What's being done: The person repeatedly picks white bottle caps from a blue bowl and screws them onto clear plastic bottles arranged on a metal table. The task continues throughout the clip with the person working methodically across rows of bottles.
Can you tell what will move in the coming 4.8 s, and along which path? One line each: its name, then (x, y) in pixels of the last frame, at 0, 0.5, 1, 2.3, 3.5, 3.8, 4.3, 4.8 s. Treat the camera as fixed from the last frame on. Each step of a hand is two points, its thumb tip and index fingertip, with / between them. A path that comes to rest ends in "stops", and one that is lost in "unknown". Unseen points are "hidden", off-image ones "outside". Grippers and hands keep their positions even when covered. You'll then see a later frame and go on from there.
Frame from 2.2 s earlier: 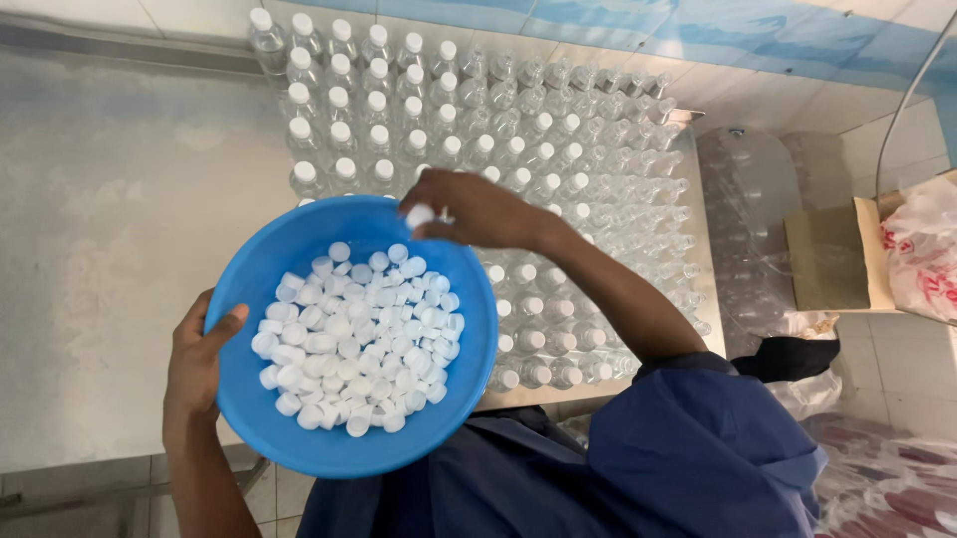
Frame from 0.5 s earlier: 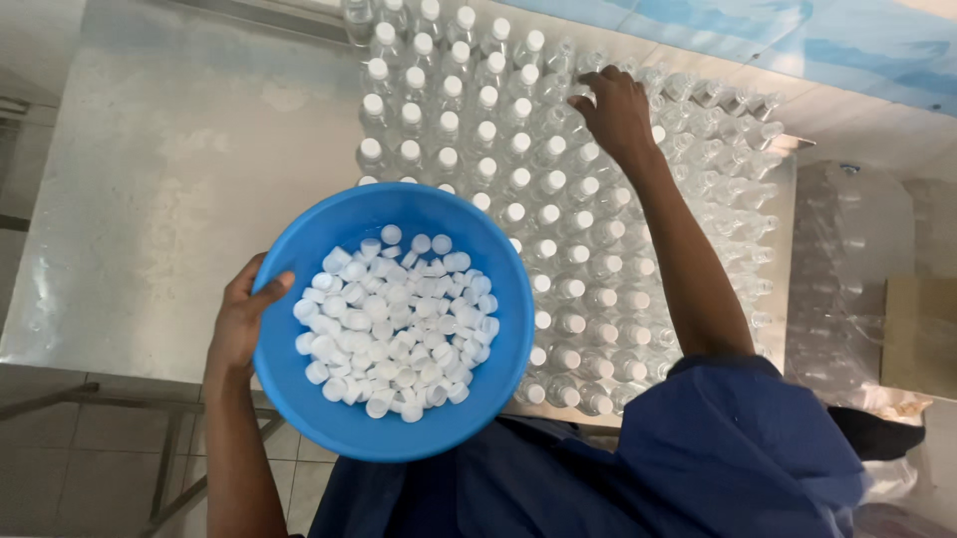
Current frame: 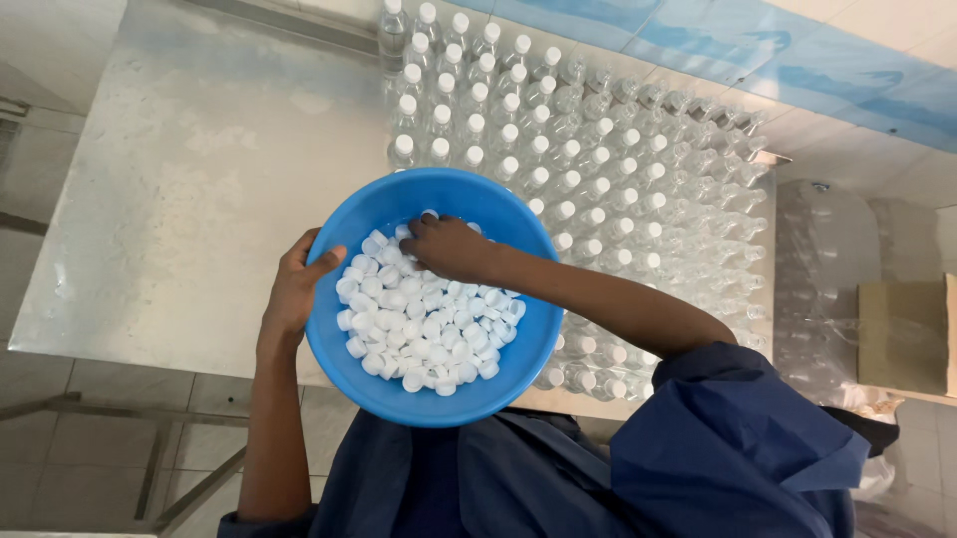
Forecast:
blue plastic bowl of white caps: (434, 297) (425, 302) (414, 315) (432, 301) (406, 296) (396, 305) (362, 324) (364, 327)
white bottle cap: hidden (527, 195) (575, 122) hidden (575, 119) stops
white bottle cap: hidden hidden hidden hidden (556, 224) (654, 115) (650, 122) (645, 126)
left hand: (351, 247)/(352, 232) (345, 249)/(350, 234) (332, 262)/(332, 247) (342, 253)/(344, 238) (330, 247)/(330, 233) (323, 252)/(314, 241) (291, 271)/(264, 260) (294, 278)/(268, 265)
right hand: (419, 263)/(407, 247) (523, 215)/(509, 188) (563, 129)/(567, 117) (534, 120)/(530, 118) (553, 234)/(540, 216) (651, 119)/(650, 100) (647, 114)/(646, 116) (646, 119)/(640, 116)

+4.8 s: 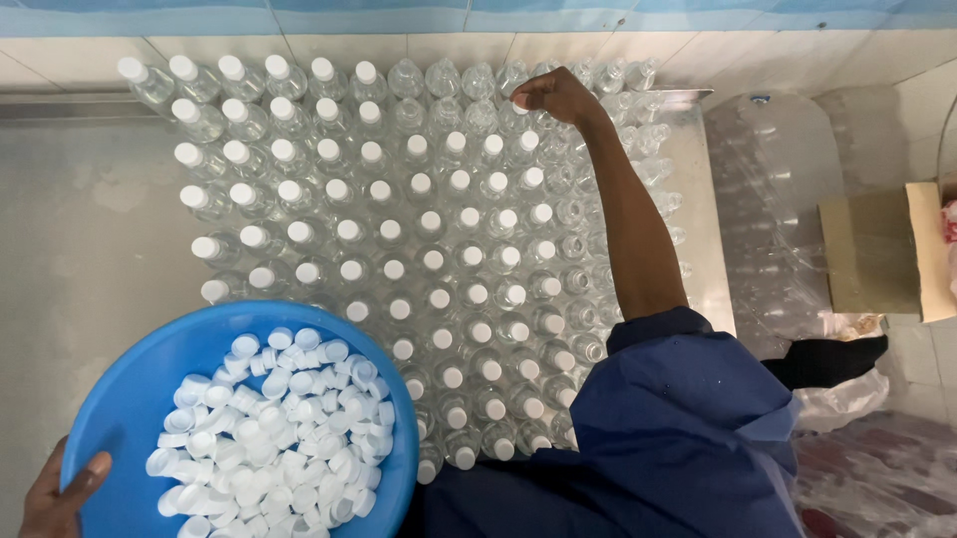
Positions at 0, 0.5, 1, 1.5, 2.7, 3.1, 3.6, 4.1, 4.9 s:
blue plastic bowl of white caps: (241, 451) (273, 437) (266, 438) (258, 438) (245, 457) (265, 435) (259, 433) (256, 428) (256, 439)
white bottle cap: hidden hidden hidden (320, 285) (485, 107) (471, 111) (439, 120) stops
white bottle cap: hidden hidden hidden hidden hidden hidden hidden (228, 395) (453, 90)
left hand: (116, 444)/(90, 429) (131, 431)/(137, 400) (123, 427)/(141, 392) (118, 427)/(131, 393) (113, 441)/(96, 427) (123, 428)/(130, 399) (119, 423)/(132, 390) (114, 419)/(128, 390) (116, 438)/(123, 408)
right hand: (517, 97)/(511, 94) (453, 106)/(453, 85) (265, 327)/(260, 336) (335, 300)/(309, 268) (484, 105)/(478, 101) (471, 93)/(477, 71) (271, 348)/(257, 333) (250, 394)/(215, 389) (443, 100)/(442, 83)

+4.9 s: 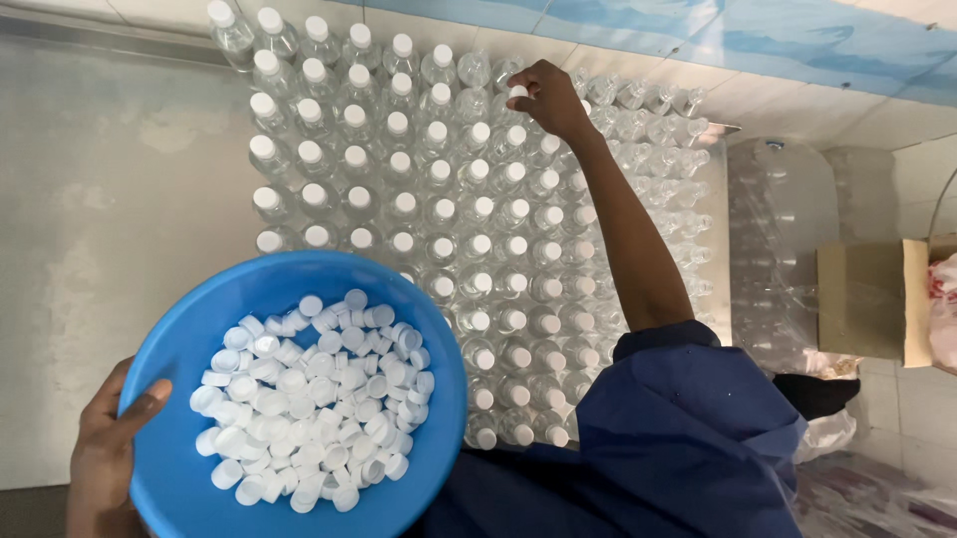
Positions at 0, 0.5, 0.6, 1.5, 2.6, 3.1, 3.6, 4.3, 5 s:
blue plastic bowl of white caps: (295, 403) (287, 409) (286, 411) (313, 398) (305, 402) (299, 405) (307, 404) (311, 392) (284, 390)
white bottle cap: hidden hidden hidden hidden (493, 90) (481, 88) (482, 85) (472, 90) (472, 90)
left hand: (165, 383)/(170, 355) (160, 381)/(160, 362) (160, 380)/(156, 359) (177, 370)/(186, 342) (177, 375)/(185, 347) (169, 382)/(174, 354) (176, 375)/(180, 344) (178, 365)/(190, 332) (159, 367)/(161, 342)
right hand: (506, 102)/(508, 87) (506, 88)/(505, 90) (505, 92)/(501, 87) (425, 149)/(415, 145) (479, 90)/(490, 90) (473, 93)/(470, 88) (485, 90)/(473, 81) (321, 306)/(297, 309) (439, 223)/(423, 183)

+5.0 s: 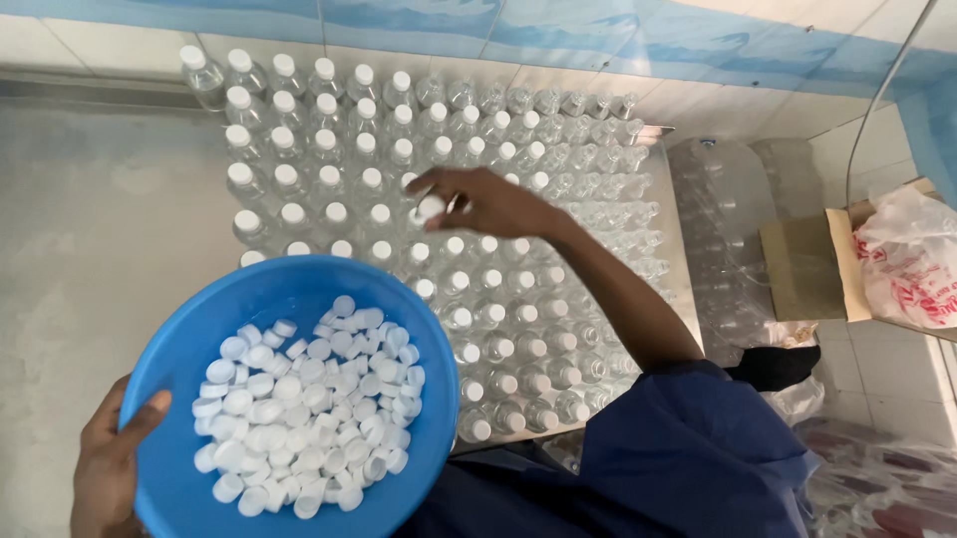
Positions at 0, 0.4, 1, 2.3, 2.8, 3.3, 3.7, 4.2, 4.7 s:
blue plastic bowl of white caps: (290, 403) (275, 432) (239, 471) (308, 406) (288, 402) (281, 416) (267, 439) (264, 446) (306, 408)
white bottle cap: (431, 208) (534, 90) (529, 96) (526, 87) stops
white bottle cap: hidden hidden hidden hidden (385, 242) (500, 87) (501, 90) (499, 92) (489, 87)
left hand: (169, 388)/(167, 368) (156, 410)/(136, 399) (116, 459)/(87, 434) (176, 386)/(184, 359) (163, 386)/(165, 364) (156, 402)/(141, 393) (144, 419)/(117, 417) (144, 421)/(114, 411) (176, 386)/(176, 364)
right hand: (425, 225)/(406, 193) (523, 96)/(523, 84) (530, 97)/(519, 99) (329, 318)/(327, 318) (404, 239)/(381, 240) (495, 97)/(490, 82) (497, 89)/(493, 91) (499, 89)/(486, 88) (379, 167)/(362, 168)

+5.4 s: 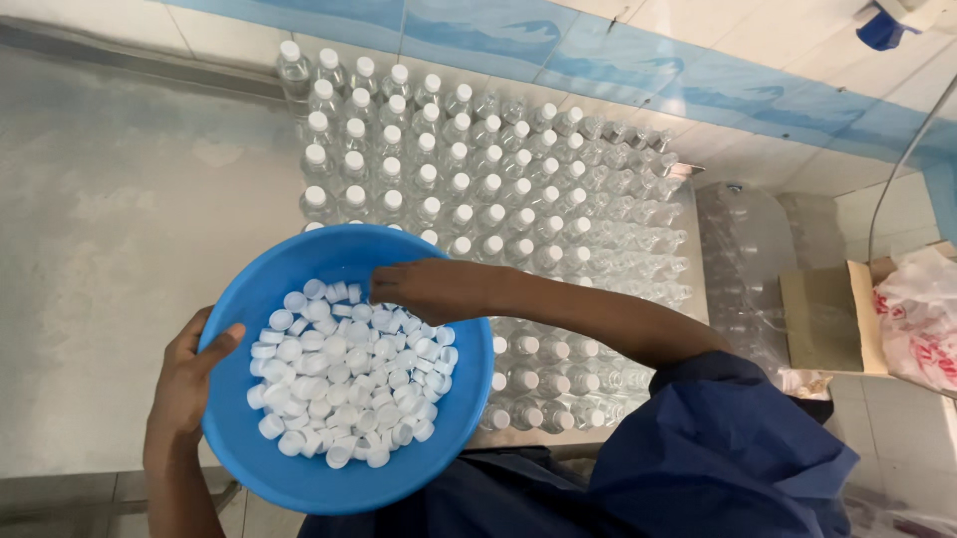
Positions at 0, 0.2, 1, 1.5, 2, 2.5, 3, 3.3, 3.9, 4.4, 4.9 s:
blue plastic bowl of white caps: (345, 369) (339, 370) (324, 388) (309, 408) (353, 378) (354, 364) (343, 366) (340, 372) (344, 380) (339, 376) (320, 354)
white bottle cap: hidden hidden hidden hidden hidden hidden (419, 206) (493, 101) (492, 97) (491, 100) (493, 92)
left hand: (242, 325)/(246, 306) (238, 331)/(240, 311) (221, 353)/(210, 344) (209, 372)/(186, 365) (245, 337)/(245, 319) (246, 322)/(254, 300) (237, 329)/(241, 309) (233, 337)/(236, 320) (234, 341)/(236, 321) (232, 335)/(234, 320) (240, 329)/(228, 320)
right hand: (411, 297)/(372, 303) (454, 255)/(434, 259) (506, 115)/(511, 103) (515, 110)/(509, 111) (473, 80)/(476, 73) (360, 302)/(326, 295) (420, 219)/(401, 201) (483, 110)/(484, 93) (484, 98)/(481, 99) (489, 97)/(482, 96) (506, 302)/(493, 280)

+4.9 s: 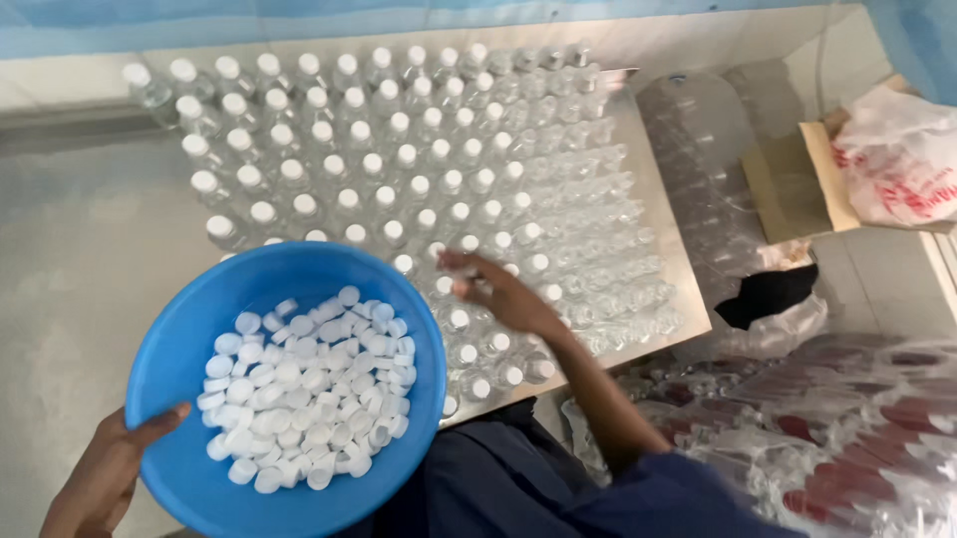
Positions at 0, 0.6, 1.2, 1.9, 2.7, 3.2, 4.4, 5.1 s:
blue plastic bowl of white caps: (287, 389) (396, 346) (446, 320) (421, 320) (415, 307) (375, 312) (394, 323) (458, 318)
white bottle cap: hidden hidden hidden hidden (688, 334) (677, 311) (672, 316) (694, 317)
left hand: (189, 394)/(179, 386) (298, 374)/(282, 331) (379, 345)/(356, 304) (361, 338)/(339, 323) (345, 327)/(327, 308) (312, 325)/(285, 323) (336, 340)/(309, 324) (387, 331)/(366, 307)
right hand: (453, 281)/(438, 261) (554, 354)/(530, 309) (560, 326)/(597, 275) (481, 336)/(469, 333) (679, 333)/(690, 321) (676, 307)/(681, 295) (673, 307)/(660, 302) (526, 331)/(522, 330)

